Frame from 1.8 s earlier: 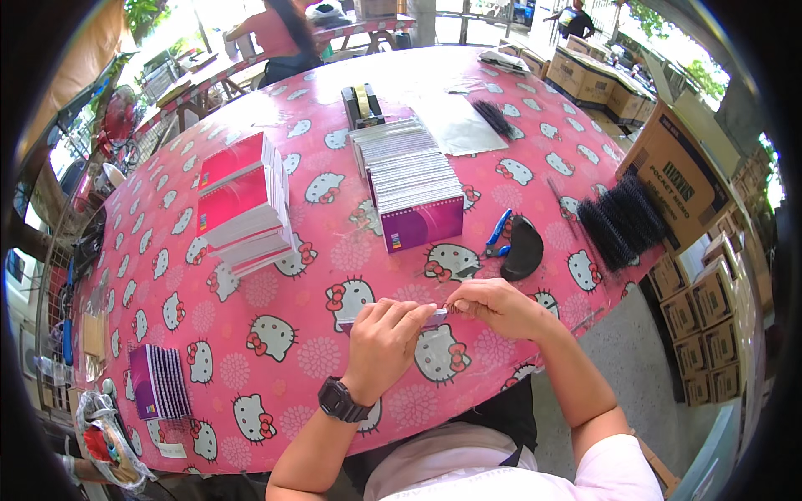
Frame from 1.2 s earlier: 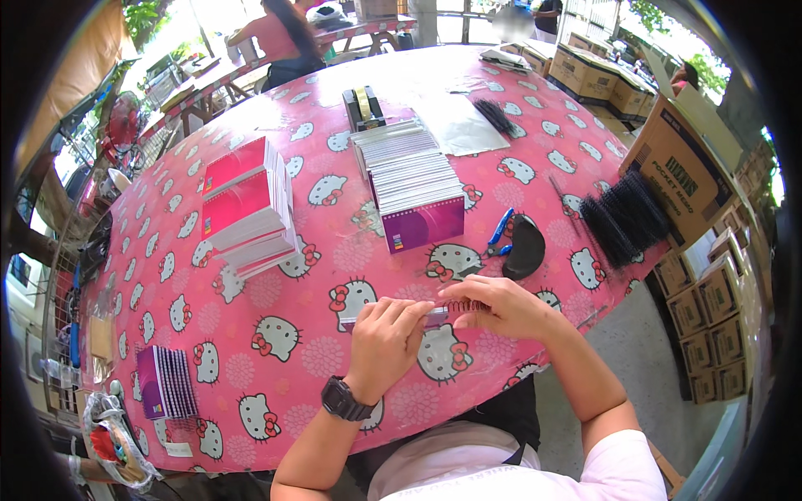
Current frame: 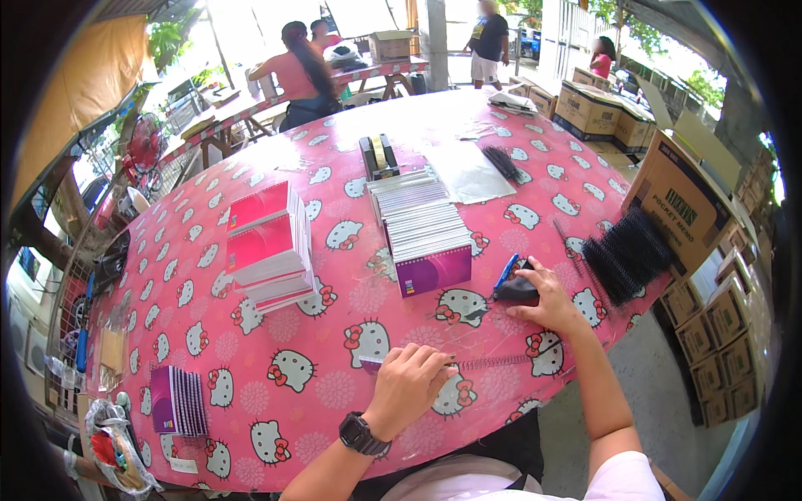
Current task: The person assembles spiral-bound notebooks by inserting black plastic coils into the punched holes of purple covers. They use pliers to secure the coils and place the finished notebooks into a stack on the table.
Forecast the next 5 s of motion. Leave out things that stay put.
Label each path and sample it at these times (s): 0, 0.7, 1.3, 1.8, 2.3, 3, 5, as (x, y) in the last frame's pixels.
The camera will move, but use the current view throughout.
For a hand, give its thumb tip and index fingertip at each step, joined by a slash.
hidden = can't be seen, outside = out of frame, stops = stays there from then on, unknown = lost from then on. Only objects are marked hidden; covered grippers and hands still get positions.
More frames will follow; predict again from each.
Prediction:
black curved hand tool: (516, 289) (476, 359) (453, 346) (441, 343) (427, 341) (483, 310) (489, 312)
thin plastic spiral coil: (491, 362) (488, 374) (475, 373) (457, 374) (435, 374) (433, 357) (422, 346)
left hand: (454, 372)/(445, 363) (435, 377)/(421, 369) (433, 378)/(422, 326) (411, 373)/(406, 342) (381, 363)/(374, 346) (378, 357)/(378, 341) (419, 347)/(409, 334)
right hand: (510, 314)/(519, 272) (502, 362)/(464, 360) (456, 356)/(444, 350) (438, 352)/(437, 343) (421, 350)/(424, 332) (478, 328)/(484, 297) (428, 350)/(428, 341)

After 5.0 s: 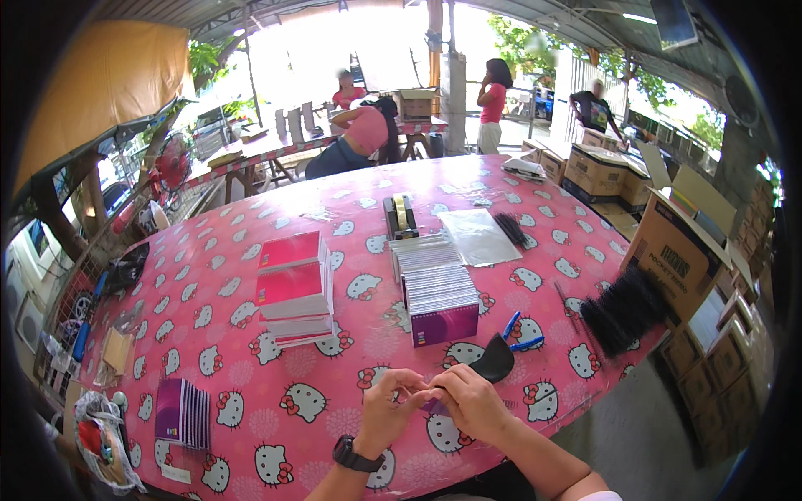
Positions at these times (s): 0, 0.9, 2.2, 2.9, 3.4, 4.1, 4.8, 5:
purple pocket notebook: (430, 401) (169, 410) stops
purple pocket notebook: (445, 324) (445, 324) (444, 322) (432, 401) (432, 401) (429, 400) (429, 392) (428, 393)
thin plastic spiral coil: hidden hidden hidden hidden (565, 308) (568, 326) (499, 370) (494, 372)
left hand: (427, 390)/(418, 377) (155, 359)/(155, 359) (314, 385)/(275, 344) (419, 404)/(425, 380) (433, 408)/(451, 390) (432, 406)/(448, 388) (427, 395)/(435, 379) (430, 394)/(435, 382)
right hand: (435, 392)/(435, 384) (484, 398)/(485, 383) (452, 315)/(454, 307) (446, 390)/(446, 384) (575, 330)/(582, 326) (554, 327)/(558, 312) (486, 372)/(477, 363) (477, 381)/(472, 370)

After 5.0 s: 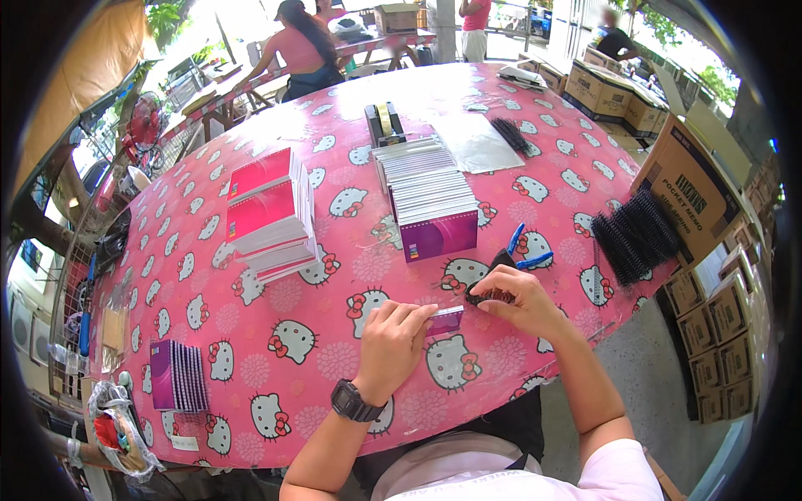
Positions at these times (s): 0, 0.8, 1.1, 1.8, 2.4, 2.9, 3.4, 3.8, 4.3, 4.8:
black curved hand tool: (493, 274) (493, 274) (493, 274) (493, 274) (481, 293) (491, 330) (482, 318) (469, 336) (442, 328) (426, 335)
purple pocket notebook: (426, 322) (424, 323) (406, 335) (414, 335) (415, 340) (426, 347) (427, 348) (407, 343) (401, 340) (386, 335)
thin plastic spiral coil: (501, 296) (493, 309) (492, 329) (498, 345) (490, 348) (495, 351) (482, 359) (471, 352) (450, 344) (431, 349)
left hand: (428, 322)/(433, 308) (437, 328)/(436, 309) (459, 332)/(450, 317) (461, 341)/(450, 326) (462, 346)/(451, 333) (443, 356)/(430, 341) (447, 358)/(430, 316) (400, 346)/(393, 326) (385, 342)/(380, 323) (376, 340)/(374, 318)
right hand: (481, 306)/(476, 293) (476, 314)/(465, 297) (501, 292)/(496, 261) (515, 279)/(524, 247) (473, 315)/(482, 268) (500, 339)/(470, 331) (473, 335)/(459, 330) (467, 339)/(451, 335) (444, 330)/(432, 325) (429, 337)/(413, 328)

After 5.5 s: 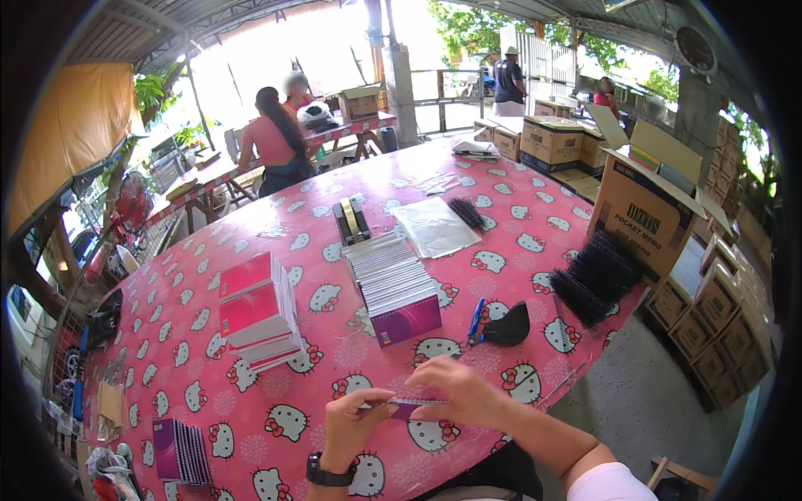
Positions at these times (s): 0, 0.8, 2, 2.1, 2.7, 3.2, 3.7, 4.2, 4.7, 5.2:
purple pocket notebook: (401, 410) (394, 410) (398, 415) (399, 418) (412, 419) (367, 433) (124, 434) (165, 446) stops
thin plastic spiral coil: (407, 402) (397, 396) hidden hidden hidden (384, 416) (115, 410) hidden hidden hidden
left hand: (389, 408)/(387, 394) (387, 402)/(385, 390) (381, 404)/(381, 400) (381, 406)/(380, 402) (388, 400)/(382, 388) (334, 402)/(341, 403) (87, 421)/(92, 431) (198, 458)/(173, 441) (277, 393)/(272, 378) (407, 303)/(405, 294)
right hand: (420, 402)/(417, 375) (402, 408)/(394, 387) (384, 410)/(396, 397) (381, 411)/(395, 398) (387, 401)/(395, 392) (428, 391)/(431, 359) (441, 394)/(443, 386) (450, 398)/(451, 391) (460, 404)/(460, 397) (462, 405)/(459, 397)

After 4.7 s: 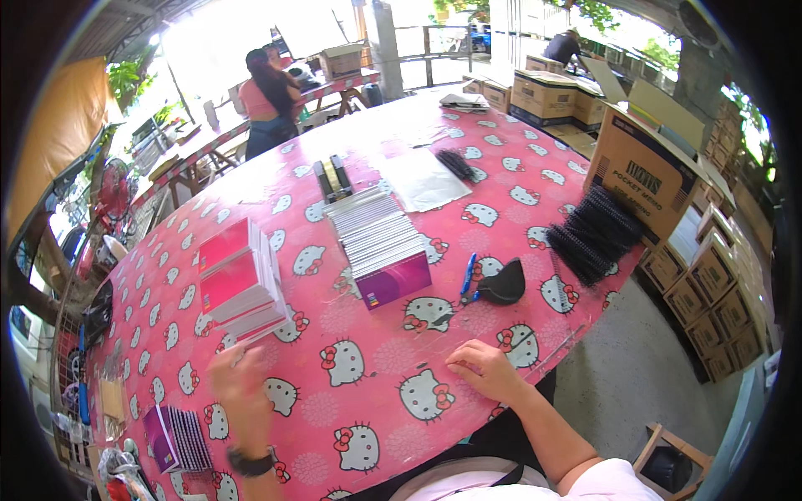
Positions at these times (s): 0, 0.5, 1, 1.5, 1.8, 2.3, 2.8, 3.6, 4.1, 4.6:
black curved hand tool: (503, 284) (503, 284) (503, 284) (503, 284) (503, 284) (503, 284) (503, 284) (497, 283) (438, 354) (430, 360)
purple pocket notebook: (393, 281) (398, 274) (402, 363) (399, 370) (398, 374) (388, 375) (387, 375) (385, 384) stops
thin plastic spiral coil: (558, 276) (558, 276) (559, 275) (551, 266) (445, 335) (455, 353) (456, 358) (465, 376) (457, 386) (439, 382)
left hand: (261, 368)/(254, 353) (392, 261)/(389, 252) (389, 360)/(405, 343) (394, 367)/(409, 350) (401, 379)/(413, 360) (404, 378)/(412, 363) (406, 376)/(409, 364) (429, 388)/(419, 378) (410, 390)/(399, 383) (415, 394)/(391, 349)
right hand: (453, 369)/(452, 361) (454, 369)/(451, 361) (557, 250)/(559, 250) (550, 263)/(548, 247) (437, 330)/(422, 308) (447, 362)/(439, 351) (448, 368)/(432, 351) (484, 303)/(502, 269) (444, 364)/(434, 353) (441, 374)/(423, 357)

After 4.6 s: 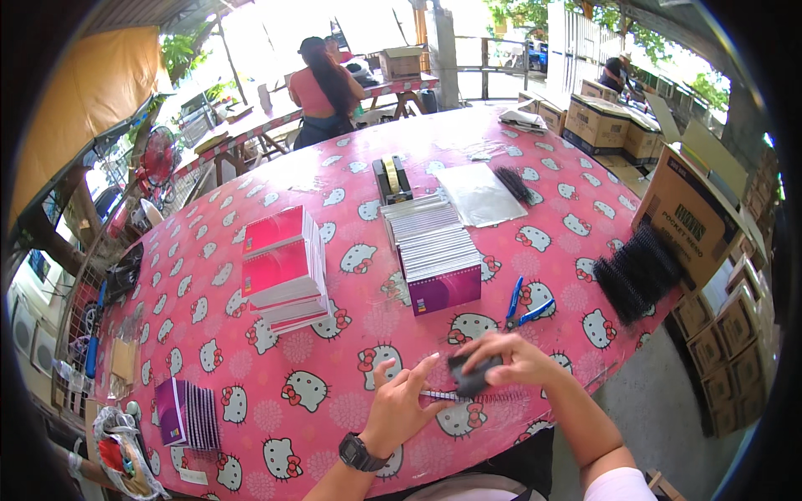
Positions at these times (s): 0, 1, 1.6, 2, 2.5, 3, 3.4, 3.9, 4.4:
black curved hand tool: (472, 374) (445, 372) (457, 336) stops
purple pocket notebook: (426, 395) (410, 382) (419, 381) (419, 386) (420, 400) (430, 410) (305, 405) (190, 408) (187, 405)
thin plastic spiral coil: (480, 397) (451, 392) (430, 372) (424, 375) (429, 387) (421, 390) (295, 380) hidden hidden
left hand: (450, 405)/(436, 358) (398, 385)/(387, 342) (389, 381)/(389, 365) (402, 383)/(398, 373) (404, 392)/(401, 380) (416, 390)/(411, 378) (251, 399)/(253, 388) (179, 374)/(164, 358) (160, 431)/(165, 416)
right hand: (484, 390)/(467, 370) (448, 380)/(437, 366) (445, 360)/(446, 324) (426, 387)/(418, 370) (418, 392)/(413, 373) (417, 393)/(422, 385) (384, 390)/(383, 337) (232, 379)/(224, 367) (186, 361)/(189, 366)

